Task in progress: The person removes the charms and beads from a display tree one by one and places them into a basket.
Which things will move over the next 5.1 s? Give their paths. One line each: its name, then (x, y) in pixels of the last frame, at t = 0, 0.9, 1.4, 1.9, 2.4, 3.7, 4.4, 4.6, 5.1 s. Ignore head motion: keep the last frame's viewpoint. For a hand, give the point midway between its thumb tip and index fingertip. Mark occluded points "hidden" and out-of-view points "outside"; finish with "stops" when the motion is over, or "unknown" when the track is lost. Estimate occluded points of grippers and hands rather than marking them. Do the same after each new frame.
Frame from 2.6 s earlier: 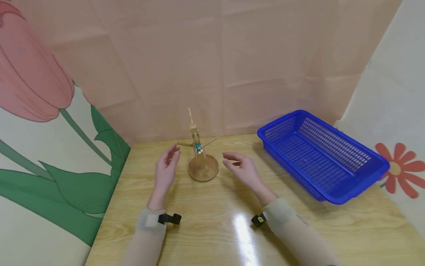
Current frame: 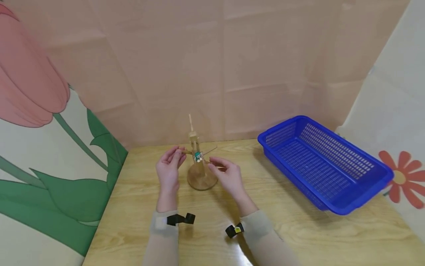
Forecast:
pink bead bracelet: (202, 162) (201, 162) (201, 162) (201, 162) (202, 161) (215, 154) (220, 155) (223, 154) (233, 145)
right hand: (217, 162) (209, 160) (209, 160) (209, 160) (211, 158) (224, 150) (229, 148) (232, 148) (244, 139)

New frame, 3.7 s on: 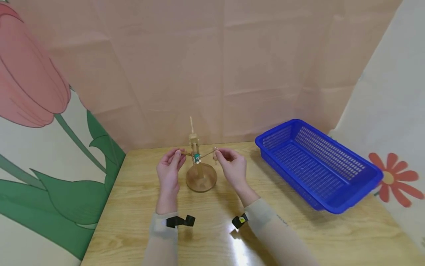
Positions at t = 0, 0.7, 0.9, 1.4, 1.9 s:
pink bead bracelet: (215, 155) (220, 156) (223, 155) (233, 146) (250, 144)
right hand: (224, 151) (229, 150) (232, 149) (243, 140) (259, 136)

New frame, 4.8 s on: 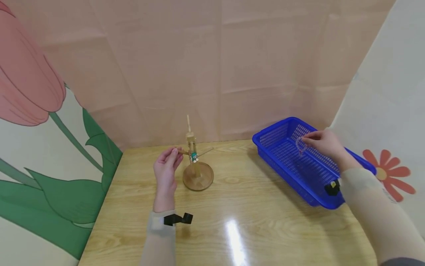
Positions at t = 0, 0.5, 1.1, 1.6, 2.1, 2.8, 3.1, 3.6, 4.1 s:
pink bead bracelet: (301, 146) (296, 153) (293, 158) (295, 158) (301, 159) stops
right hand: (310, 139) (305, 147) (304, 154) (307, 153) (315, 155) (313, 148) (313, 146) (310, 142) (303, 134)

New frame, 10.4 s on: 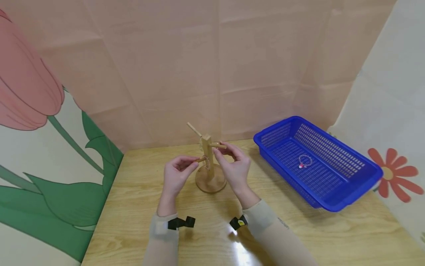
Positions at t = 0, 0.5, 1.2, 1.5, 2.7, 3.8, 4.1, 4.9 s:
green charm keychain: hidden (222, 153) (234, 151) (243, 145) (297, 138) (295, 151) (292, 154) (291, 163)
right hand: (225, 147) (230, 147) (243, 145) (251, 138) (307, 133) (304, 146) (302, 149) (302, 159)

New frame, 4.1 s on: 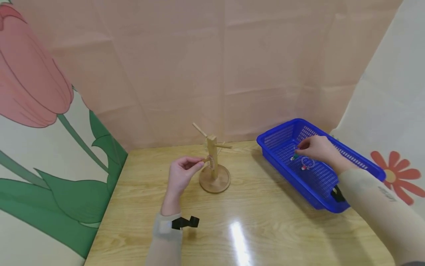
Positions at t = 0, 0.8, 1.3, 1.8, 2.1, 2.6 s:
green charm keychain: (294, 155) (293, 164) (294, 165) (298, 169) stops
right hand: (305, 151) (304, 160) (306, 162) (309, 156) (306, 148) (296, 140)

